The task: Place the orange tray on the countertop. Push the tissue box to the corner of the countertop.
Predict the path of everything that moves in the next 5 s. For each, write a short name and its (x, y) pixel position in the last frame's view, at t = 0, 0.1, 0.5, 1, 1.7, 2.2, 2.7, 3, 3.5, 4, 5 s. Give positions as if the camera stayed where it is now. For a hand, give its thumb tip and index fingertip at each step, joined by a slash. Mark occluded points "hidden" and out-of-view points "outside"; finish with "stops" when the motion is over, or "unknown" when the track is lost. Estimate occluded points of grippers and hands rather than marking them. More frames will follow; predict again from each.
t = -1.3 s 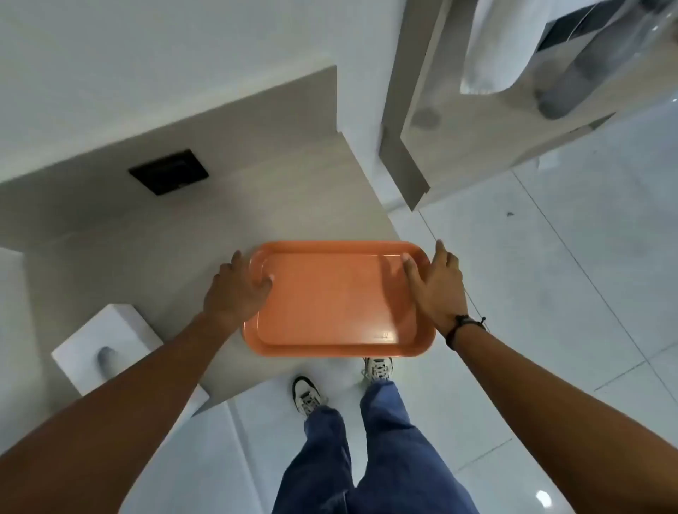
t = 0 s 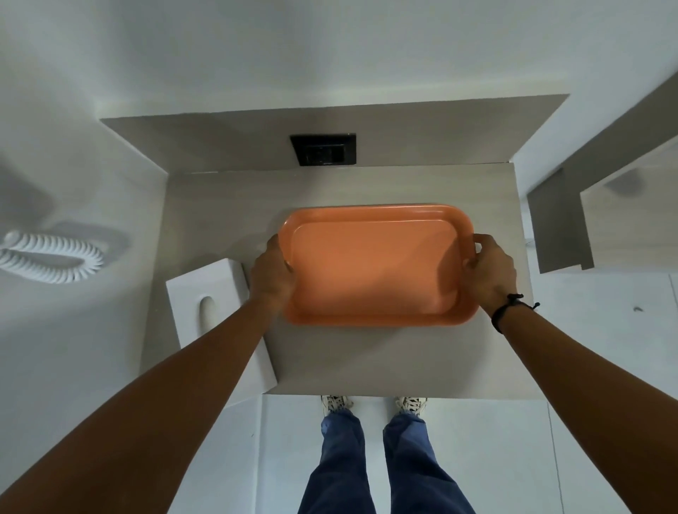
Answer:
orange plastic tray: (377, 265) (378, 264) (376, 265) (375, 257) (365, 220) stops
white tissue box: (214, 320) (214, 320) (214, 320) (214, 320) (214, 320) (214, 320) (214, 320) (211, 332) (205, 306) (192, 244) (177, 238)
left hand: (280, 263)/(279, 237) (282, 262)/(279, 235) (334, 322)/(311, 284) (348, 347)/(316, 303) (347, 309)/(307, 261) (347, 303)/(303, 256) (255, 337)/(190, 313) (254, 337)/(194, 315) (243, 316)/(188, 288) (223, 263)/(173, 225) (217, 296)/(171, 277)
right hand: (474, 260)/(472, 242) (476, 258)/(474, 242) (428, 317)/(450, 278) (409, 347)/(426, 305) (395, 303)/(412, 264) (384, 302)/(408, 259) (271, 338)/(270, 292) (267, 335)/(270, 289) (271, 333)/(271, 287) (272, 333)/(271, 287) (207, 249)/(219, 252)

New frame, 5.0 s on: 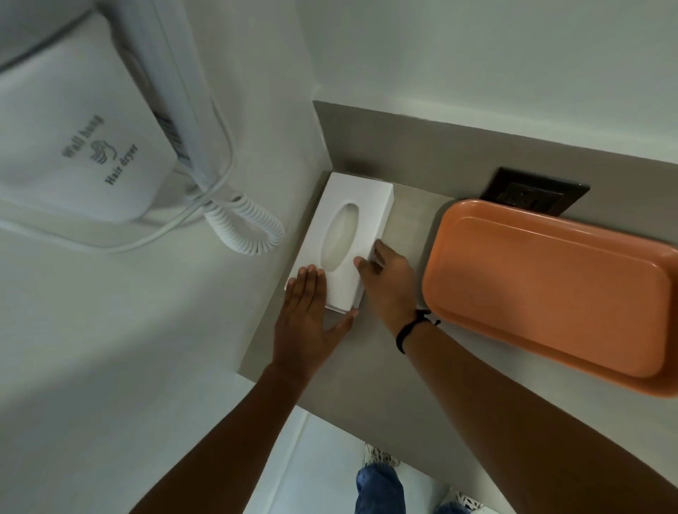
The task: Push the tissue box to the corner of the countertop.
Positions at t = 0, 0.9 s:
white tissue box: (341, 238) (334, 214)
left hand: (350, 311)/(312, 274) (337, 285)/(302, 248)
right hand: (360, 259)/(369, 266) (349, 234)/(356, 237)

